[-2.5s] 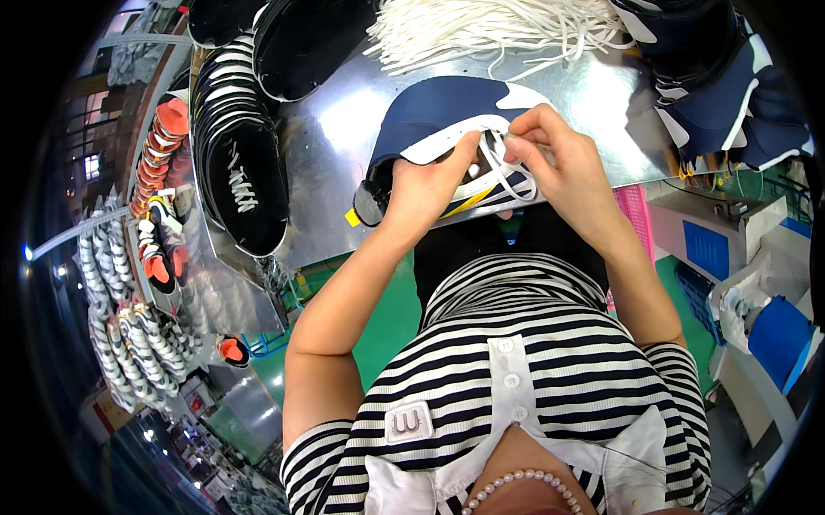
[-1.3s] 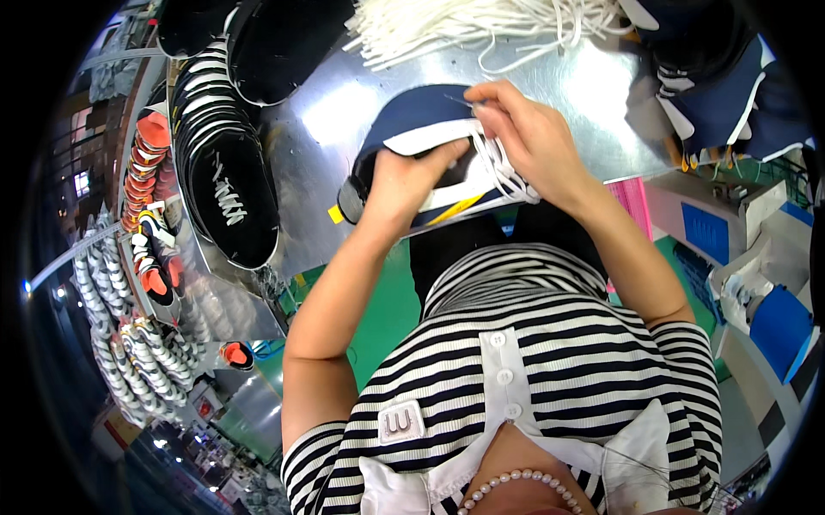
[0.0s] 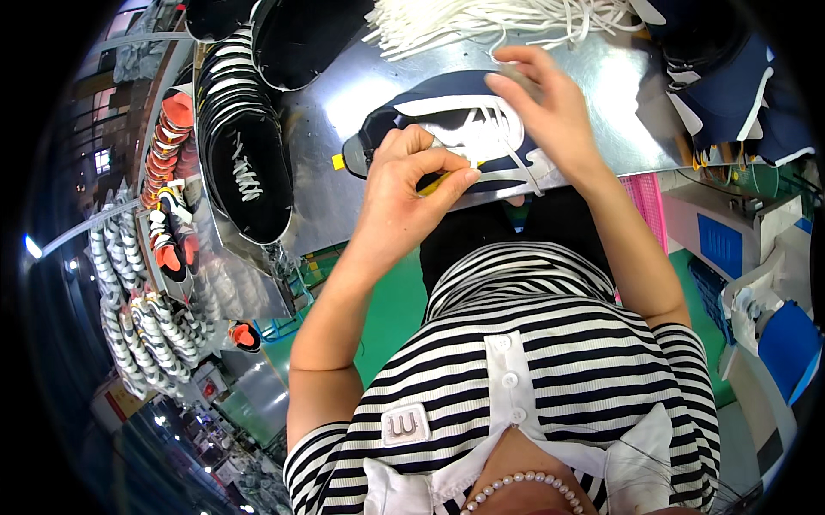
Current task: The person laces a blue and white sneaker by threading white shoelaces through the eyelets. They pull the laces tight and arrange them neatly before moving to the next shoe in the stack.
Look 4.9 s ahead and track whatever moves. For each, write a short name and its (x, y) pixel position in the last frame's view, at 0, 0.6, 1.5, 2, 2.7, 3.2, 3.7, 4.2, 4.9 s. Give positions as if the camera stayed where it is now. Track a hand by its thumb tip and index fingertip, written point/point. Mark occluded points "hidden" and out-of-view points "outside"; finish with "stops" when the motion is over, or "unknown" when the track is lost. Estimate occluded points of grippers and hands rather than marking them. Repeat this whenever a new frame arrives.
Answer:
navy and white sneaker upper: (454, 131) (444, 134) (453, 126) (461, 122) (486, 116) (471, 139) (451, 144) (448, 146) (460, 136)
white shoelace: (492, 134) (478, 135) (481, 121) (490, 125) (500, 152) (481, 160) (500, 156) (493, 164) (504, 141)
small metal lacing hook: (518, 80) (512, 123) (515, 169) (515, 167) hidden hidden (514, 110) (520, 150) (555, 138)
left hand: (472, 180)/(463, 170) (460, 178)/(434, 139) (473, 152)/(456, 144) (470, 163)/(466, 141) (476, 174)/(471, 158) (472, 196)/(470, 186) (476, 163)/(435, 115) (471, 152)/(443, 129) (453, 136)/(434, 108)
right hand: (495, 79)/(504, 63) (481, 131)/(480, 135) (506, 172)/(515, 167) (506, 169)/(515, 169) (518, 150)/(516, 126) (486, 174)/(479, 153) (482, 127)/(480, 121) (503, 151)/(509, 144) (535, 149)/(552, 130)

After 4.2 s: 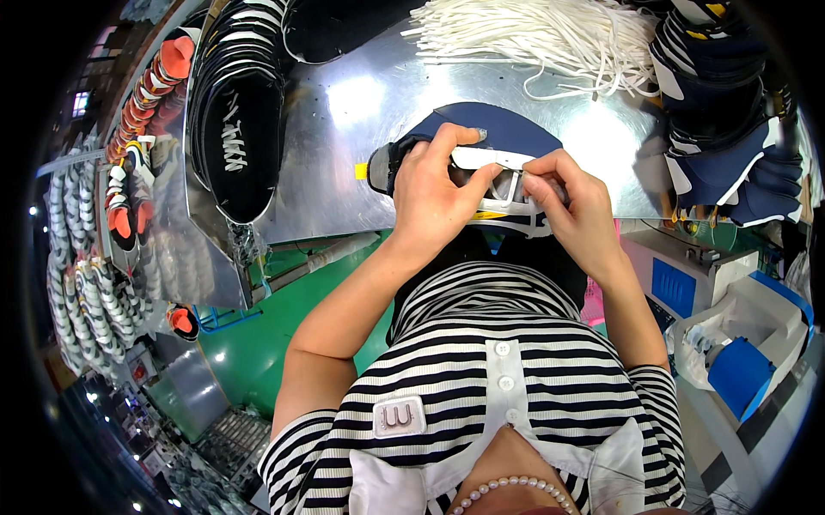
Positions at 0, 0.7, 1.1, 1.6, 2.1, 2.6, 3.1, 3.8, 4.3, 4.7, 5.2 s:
navy and white sneaker upper: (470, 161) (485, 154) (475, 166) (479, 135) (485, 97) (476, 131) (476, 130) (479, 138) (469, 147) (471, 147) (466, 154)
white shoelace: (509, 188) (525, 169) (500, 176) (512, 149) (525, 121) (518, 138) (520, 131) (508, 146) (488, 171) (502, 166) (502, 156)
small metal lacing hook: (541, 182) (573, 178) (552, 196) (534, 210) (550, 177) (556, 130) (562, 175) hidden hidden hidden (543, 109)
left hand: (491, 172)/(470, 143) (478, 153)/(467, 121) (489, 216)/(463, 153) (488, 171)/(480, 150) (497, 158)/(504, 133) (499, 162)/(491, 147) (504, 164)/(484, 145) (500, 181)/(496, 169) (476, 185)/(484, 178) (477, 186)/(481, 178) (478, 134)/(447, 104)
right hand: (527, 178)/(532, 173) (553, 183)/(571, 170) (522, 207)/(546, 185) (527, 216)/(530, 206) (515, 181)/(513, 183) (528, 133)/(530, 125) (541, 167)/(548, 154) (507, 164)/(518, 160) (516, 176)/(511, 160) (685, 45)/(678, 30) (513, 118)/(506, 118)

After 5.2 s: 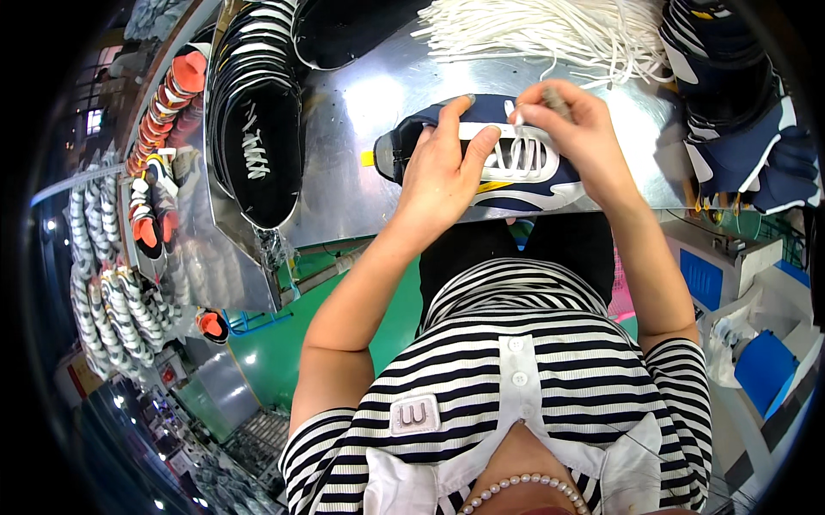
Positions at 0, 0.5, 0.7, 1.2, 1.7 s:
white shoelace: (518, 152) (525, 158) (525, 159) (520, 166) (497, 156)
small metal lacing hook: (554, 102) (539, 114) (542, 121) (549, 146) hidden
left hand: (493, 132)/(461, 104) (511, 142)/(471, 112) (511, 147)/(474, 113) (505, 149)/(472, 113) (485, 146)/(478, 121)
right hand: (525, 114)/(519, 113) (515, 123)/(516, 121) (526, 127)/(530, 121) (534, 143)/(540, 144) (506, 137)/(510, 126)

